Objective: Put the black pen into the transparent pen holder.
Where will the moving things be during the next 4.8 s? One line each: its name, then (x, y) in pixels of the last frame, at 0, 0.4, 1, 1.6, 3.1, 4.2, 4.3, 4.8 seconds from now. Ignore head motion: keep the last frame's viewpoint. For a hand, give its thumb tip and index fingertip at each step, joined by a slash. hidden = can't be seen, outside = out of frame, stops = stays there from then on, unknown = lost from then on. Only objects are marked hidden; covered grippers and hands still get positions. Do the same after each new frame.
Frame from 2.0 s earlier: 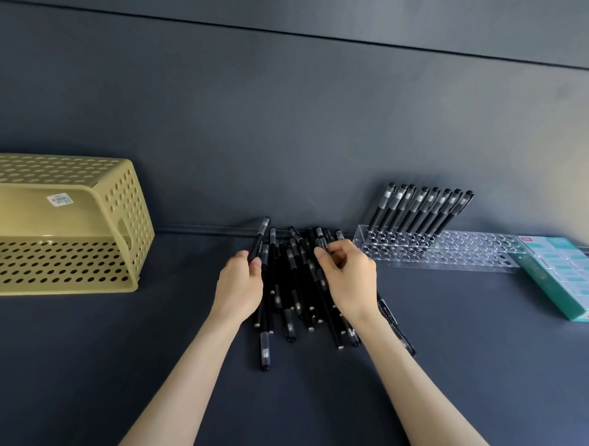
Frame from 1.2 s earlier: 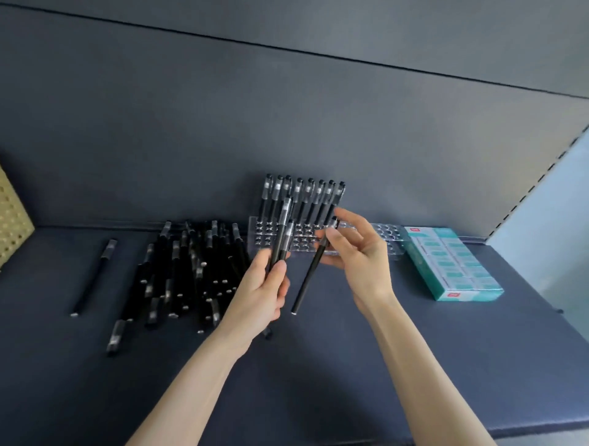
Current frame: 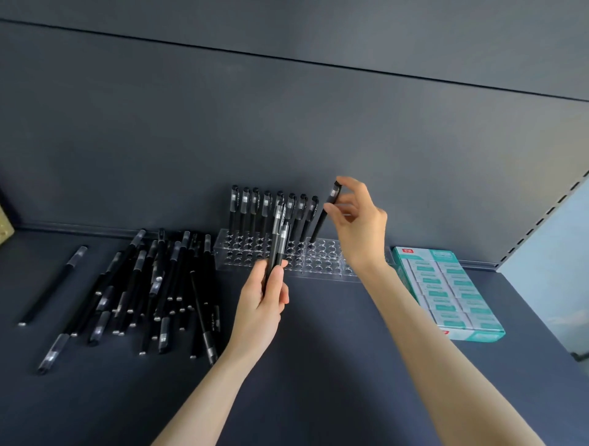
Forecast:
black capped pen: (325, 212) (319, 224) stops
black capped pen: (277, 257) (278, 257) (310, 263) (346, 207) (330, 222) stops
black capped pen: (274, 241) (275, 241) (301, 256) (270, 255) (344, 242) (340, 224) stops
left hand: (281, 263)/(294, 266) (280, 263)/(292, 266) (303, 280)/(318, 286) (277, 267)/(275, 283) (281, 268)/(272, 254) (268, 245)/(218, 224) (269, 246)/(218, 223) (192, 277)/(179, 266)
right hand: (328, 203)/(335, 180) (325, 217)/(326, 197) (321, 250)/(324, 231) (356, 194)/(366, 172) (355, 224)/(371, 204) (345, 220)/(347, 201) (347, 222)/(348, 201) (290, 259)/(287, 252)

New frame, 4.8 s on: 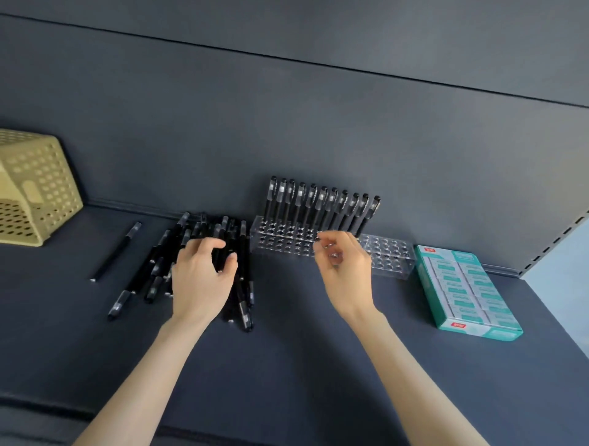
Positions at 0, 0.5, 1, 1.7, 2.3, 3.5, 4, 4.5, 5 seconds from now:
black capped pen: hidden hidden (224, 245) (216, 228) (250, 213) (392, 207) (378, 216) (383, 219) (383, 219)
black capped pen: hidden hidden hidden (164, 226) (211, 208) (345, 248) (344, 247) (355, 248) (414, 219)
black capped pen: hidden hidden hidden (147, 248) (187, 243) (338, 261) (338, 260) (346, 263) (341, 261)
left hand: (232, 253)/(221, 243) (185, 241)/(157, 229) (180, 240)/(166, 239) (169, 219)/(161, 234) (222, 213)/(228, 226) (347, 254)/(355, 266) (348, 252)/(354, 267) (360, 259)/(361, 273) (351, 255)/(357, 264)
right hand: (319, 244)/(316, 238) (218, 245)/(242, 234) (219, 238)/(230, 239) (216, 224)/(215, 228) (251, 213)/(268, 193) (395, 200)/(410, 177) (383, 207)/(388, 189) (386, 220)/(394, 207) (431, 205)/(446, 193)

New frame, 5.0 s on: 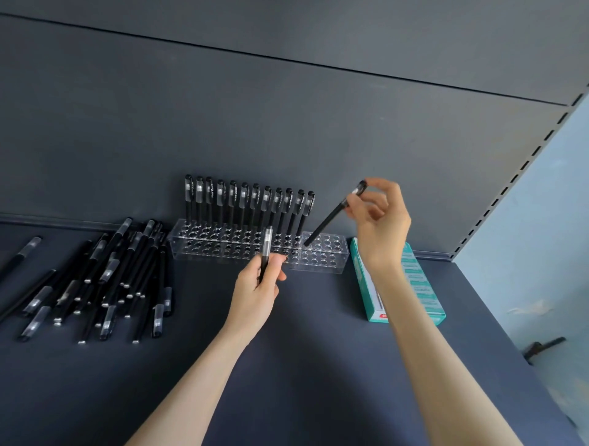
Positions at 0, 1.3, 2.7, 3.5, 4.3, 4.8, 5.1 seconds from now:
black capped pen: (335, 212) (316, 215) stops
black capped pen: (264, 262) (296, 261) (326, 213) stops
left hand: (277, 255)/(285, 264) (298, 273)/(299, 273) (268, 251)/(265, 246) (213, 272)/(213, 272) (33, 287)/(21, 272) (68, 262)/(66, 241) (73, 263)/(45, 238)
right hand: (352, 197)/(363, 184) (304, 233)/(311, 225) (333, 203)/(335, 185) (286, 241)/(284, 233) (99, 262)/(139, 247) (109, 262)/(139, 250) (107, 262)/(136, 247)

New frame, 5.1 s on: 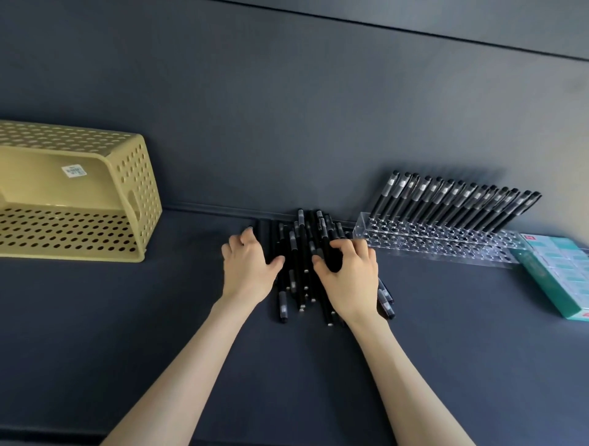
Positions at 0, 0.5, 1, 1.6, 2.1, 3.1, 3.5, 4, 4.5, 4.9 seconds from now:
black capped pen: hidden (332, 242) (355, 229) (544, 323) (578, 238) (519, 215) (538, 215) stops
black capped pen: hidden (267, 267) (296, 259) (515, 293) (515, 263) (501, 257) (515, 260) (562, 248) (567, 206) (539, 215)
black capped pen: hidden (271, 239) (299, 215) (521, 249) (516, 239) (500, 236) (509, 240) (514, 244) (492, 242) (493, 241)
black capped pen: hidden hidden (288, 243) (508, 270) (509, 261) (493, 258) (501, 260) (507, 264) (488, 261) (488, 260)
left hand: (281, 253)/(246, 228) (277, 240)/(266, 244) (308, 225)/(304, 240) (549, 279)/(540, 289) (524, 251)/(526, 254) (511, 249)/(513, 258) (526, 258)/(525, 270) (525, 258)/(529, 268) (503, 252)/(509, 265) (503, 253)/(509, 265)
right hand: (316, 253)/(333, 240) (322, 246)/(332, 242) (358, 237)/(349, 232) (536, 306)/(537, 297) (582, 227)/outside (531, 212)/(535, 187) (559, 227)/(565, 211) (586, 228)/outside (588, 194)/outside (548, 210)/(553, 195)

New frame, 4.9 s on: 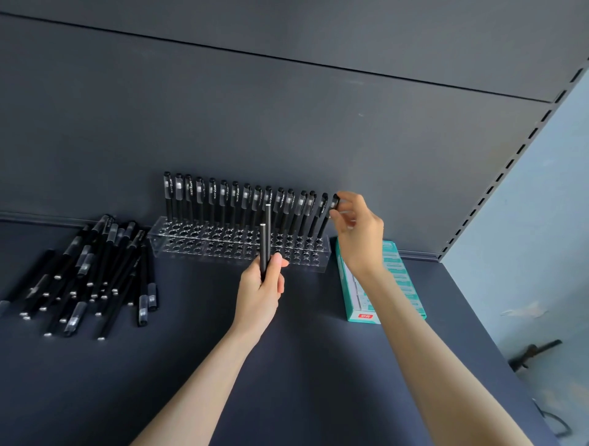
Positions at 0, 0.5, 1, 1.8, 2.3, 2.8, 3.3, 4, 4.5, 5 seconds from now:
black capped pen: (269, 242) (280, 246) (145, 252) (165, 225) (175, 188) (170, 203) stops
black capped pen: (263, 262) (270, 262) (75, 253) (112, 250) (135, 214) (137, 217) (106, 216) (162, 215) (180, 187) (182, 202)
left hand: (277, 254)/(287, 266) (285, 261)/(292, 276) (122, 244)/(117, 249) (131, 256)/(127, 264) (151, 227)/(145, 220) (150, 227)/(146, 230) (98, 207)/(109, 212) (128, 228)/(124, 227) (166, 238)/(167, 210) (164, 237)/(168, 213)
right hand: (334, 210)/(337, 195) (297, 227)/(303, 209) (178, 267)/(181, 252) (157, 208)/(163, 201) (167, 175)/(178, 152) (166, 187)/(168, 167) (163, 192)/(163, 172) (167, 210)/(176, 191) (182, 174)/(189, 151) (177, 190)/(178, 170)

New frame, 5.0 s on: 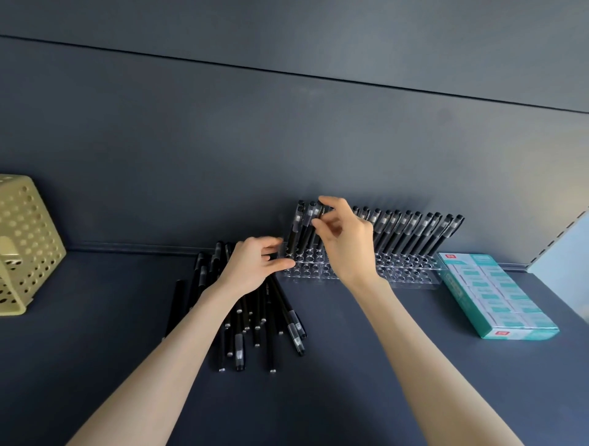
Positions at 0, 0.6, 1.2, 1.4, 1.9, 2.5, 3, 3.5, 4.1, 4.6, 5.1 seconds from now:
black capped pen: hidden hidden hidden hidden (242, 283) (238, 279) (237, 281) (242, 273) (371, 276) (377, 230) (335, 223)
bunch of black pens: hidden hidden hidden hidden hidden (191, 304) (193, 303) (173, 286) (332, 308) (314, 292) (289, 281)
left hand: (293, 263)/(284, 238) (294, 264)/(281, 238) (211, 282)/(196, 272) (202, 291)/(171, 281) (211, 282)/(187, 262) (214, 282)/(203, 272) (206, 284)/(196, 285) (179, 252)/(190, 259) (369, 290)/(359, 296) (325, 269)/(326, 286) (301, 260)/(302, 273)
right hand: (316, 219)/(317, 199) (310, 225)/(311, 206) (260, 279)/(258, 276) (228, 285)/(245, 271) (227, 272)/(241, 266) (227, 268)/(238, 269) (227, 267)/(234, 271) (237, 253)/(233, 258) (376, 261)/(384, 244) (381, 213)/(396, 207) (339, 209)/(348, 197)

